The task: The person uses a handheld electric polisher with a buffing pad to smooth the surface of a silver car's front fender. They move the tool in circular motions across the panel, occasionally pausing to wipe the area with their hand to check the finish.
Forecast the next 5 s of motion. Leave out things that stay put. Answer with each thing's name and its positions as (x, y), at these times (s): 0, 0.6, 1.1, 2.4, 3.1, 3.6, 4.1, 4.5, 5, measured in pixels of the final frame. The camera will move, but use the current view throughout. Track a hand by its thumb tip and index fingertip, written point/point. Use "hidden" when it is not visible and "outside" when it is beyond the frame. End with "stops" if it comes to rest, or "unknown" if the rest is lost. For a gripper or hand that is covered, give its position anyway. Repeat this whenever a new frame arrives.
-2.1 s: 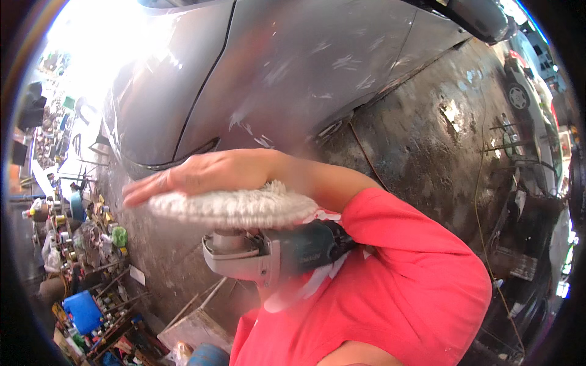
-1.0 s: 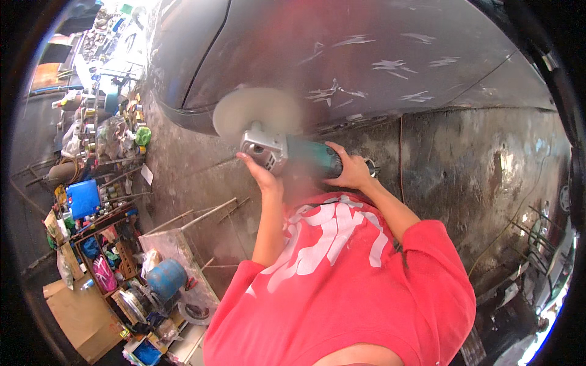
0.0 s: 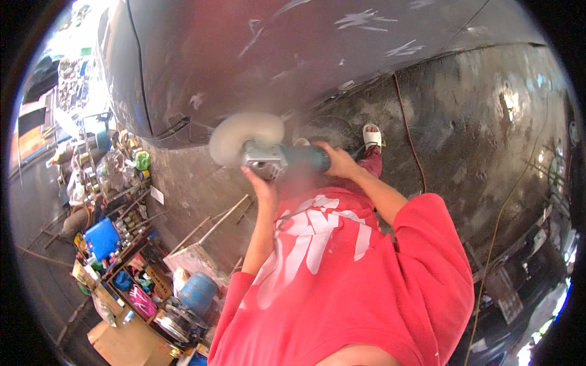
teal and silver electric polisher with buffing pad: (268, 156) (336, 99) (273, 130) (200, 152) (329, 72) (209, 149) (369, 95) (253, 130) (270, 127)
left hand: (241, 168)/(252, 157) (351, 124)/(333, 97) (286, 149)/(276, 131) (195, 168)/(182, 152) (333, 89)/(322, 69) (206, 172)/(201, 149) (389, 128)/(363, 80) (285, 176)/(255, 128) (301, 171)/(276, 130)
right hand: (324, 172)/(318, 144) (303, 170)/(312, 148) (290, 188)/(300, 152) (249, 191)/(257, 153) (296, 152)/(322, 118) (251, 189)/(261, 153) (333, 154)/(349, 128) (272, 186)/(293, 149) (277, 187)/(294, 156)

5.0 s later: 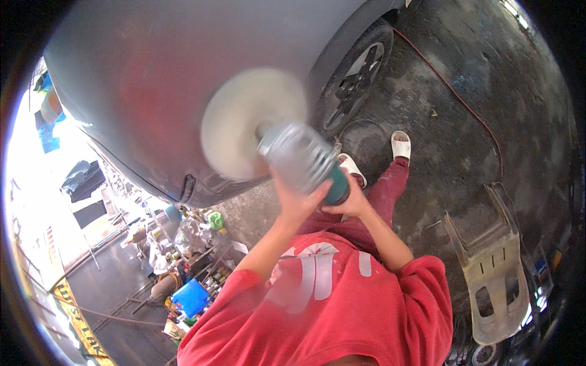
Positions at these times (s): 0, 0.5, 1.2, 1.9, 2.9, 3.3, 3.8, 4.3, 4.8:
teal and silver electric polisher with buffing pad: (286, 149) (389, 39) (260, 178) outside (214, 174) outside (224, 104) (191, 134) (178, 97)
left hand: (331, 185)/(286, 150) (424, 57)/(371, 30) (296, 204)/(260, 181) outside (253, 201)/(213, 178) outside (279, 139)/(211, 110) (230, 171)/(191, 146) (222, 130)/(179, 115)
right hand: (325, 210)/(333, 169) (379, 125)/(382, 112) (309, 223)/(313, 183) (388, 70)/(388, 56) (297, 205)/(291, 154) (363, 89)/(367, 62) (292, 188)/(299, 127) (288, 184)/(288, 118) (283, 172)/(289, 102)

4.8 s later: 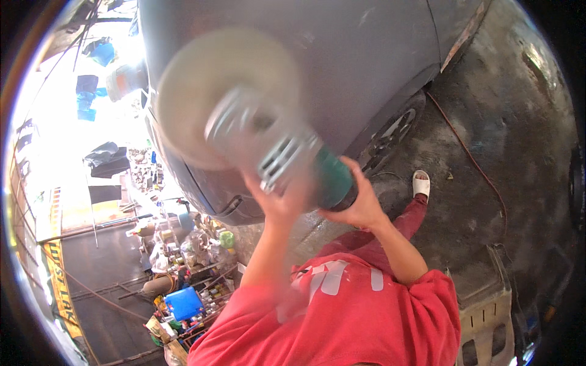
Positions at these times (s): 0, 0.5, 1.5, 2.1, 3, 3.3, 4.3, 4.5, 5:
teal and silver electric polisher with buffing pad: (258, 135) (273, 77) (401, 9) (241, 196) (364, 69) (276, 211) (285, 198) (290, 204) (401, 84)
left hand: (296, 176)/(258, 151) (318, 115)/(270, 91) (452, 31)/(388, 1) (274, 236)/(269, 205) (402, 122)/(341, 88) (302, 236)/(273, 214) (313, 228)/(276, 207) (317, 228)/(279, 210) (432, 130)/(383, 89)
right hand: (324, 213)/(338, 160) (347, 177)/(363, 118) (404, 127)/(410, 92) (317, 235)/(317, 188) (369, 181)/(379, 155) (328, 244)/(327, 206) (327, 248)/(332, 206) (331, 250)/(334, 210) (389, 182)/(395, 166)

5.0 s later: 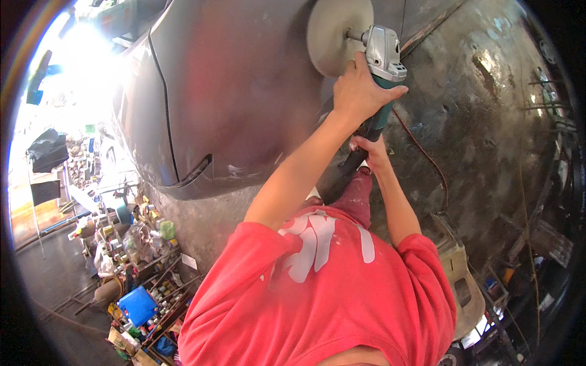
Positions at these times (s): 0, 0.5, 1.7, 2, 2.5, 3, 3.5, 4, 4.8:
teal and silver electric polisher with buffing pad: (374, 59) (253, 167) (329, 113) (272, 144) (390, 85) (339, 104) (400, 81) (363, 86) (296, 122)
left hand: (401, 94)/(361, 60) (290, 206)/(265, 174) (354, 149)/(322, 115) (306, 184)/(275, 154) (408, 102)/(386, 81) (379, 131)/(338, 104) (415, 92)/(392, 73) (392, 111)/(357, 85) (328, 156)/(297, 131)
right hand: (353, 141)/(357, 129) (287, 220)/(293, 185) (329, 187)/(335, 161) (308, 211)/(314, 175) (381, 134)/(377, 132) (356, 176)/(356, 151) (395, 122)/(389, 123) (374, 152)/(368, 132) (325, 195)/(333, 160)

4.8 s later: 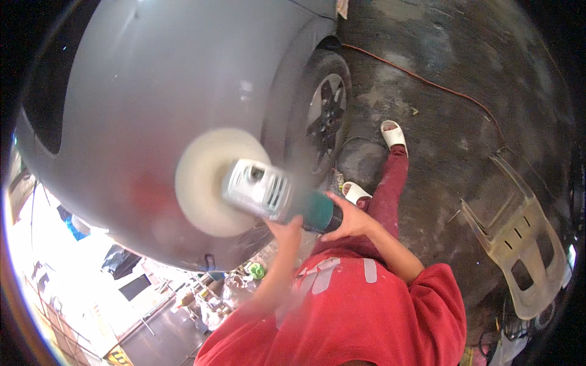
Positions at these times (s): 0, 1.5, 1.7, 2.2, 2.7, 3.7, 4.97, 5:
teal and silver electric polisher with buffing pad: (256, 190) (246, 228) (269, 140) (290, 143) (248, 246) (206, 251) (265, 162) (269, 158)
left hand: (296, 213)/(265, 196) (288, 246)/(266, 227) (311, 174)/(265, 153) (324, 179)/(278, 159) (287, 258)/(264, 244) (248, 268)/(212, 257) (292, 204)/(249, 176) (296, 199)/(254, 173)
right hand: (325, 240)/(325, 193) (313, 256)/(304, 214) (325, 211)/(334, 167) (337, 216)/(338, 180) (304, 269)/(296, 229) (271, 279)/(256, 238) (291, 247)/(293, 212) (294, 244)/(295, 211)

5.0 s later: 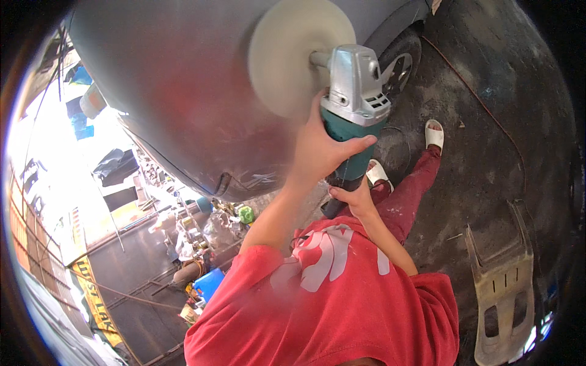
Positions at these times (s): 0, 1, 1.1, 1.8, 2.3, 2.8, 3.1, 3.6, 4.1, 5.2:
teal and silver electric polisher with buffing pad: (346, 91) (360, 69) (345, 69) (323, 35) (257, 56) (370, 29) (377, 61) (350, 69) (365, 63) outside
left hand: (368, 141)/(328, 97) (387, 114)/(344, 75) (368, 119)/(331, 79) (367, 77)/(311, 41) (324, 102)/(253, 72) (421, 61)/(354, 26) (417, 95)/(365, 61) (399, 103)/(351, 75) (423, 92)/(367, 61) outside
right hand: (330, 192)/(339, 159) (345, 179)/(352, 149) (338, 181)/(348, 147) (341, 158)/(354, 115) (314, 183)/(322, 122) (377, 145)/(381, 115) (386, 166)/(387, 134) (403, 151)/(406, 104) (403, 159)/(402, 112) (416, 78)/(412, 37)

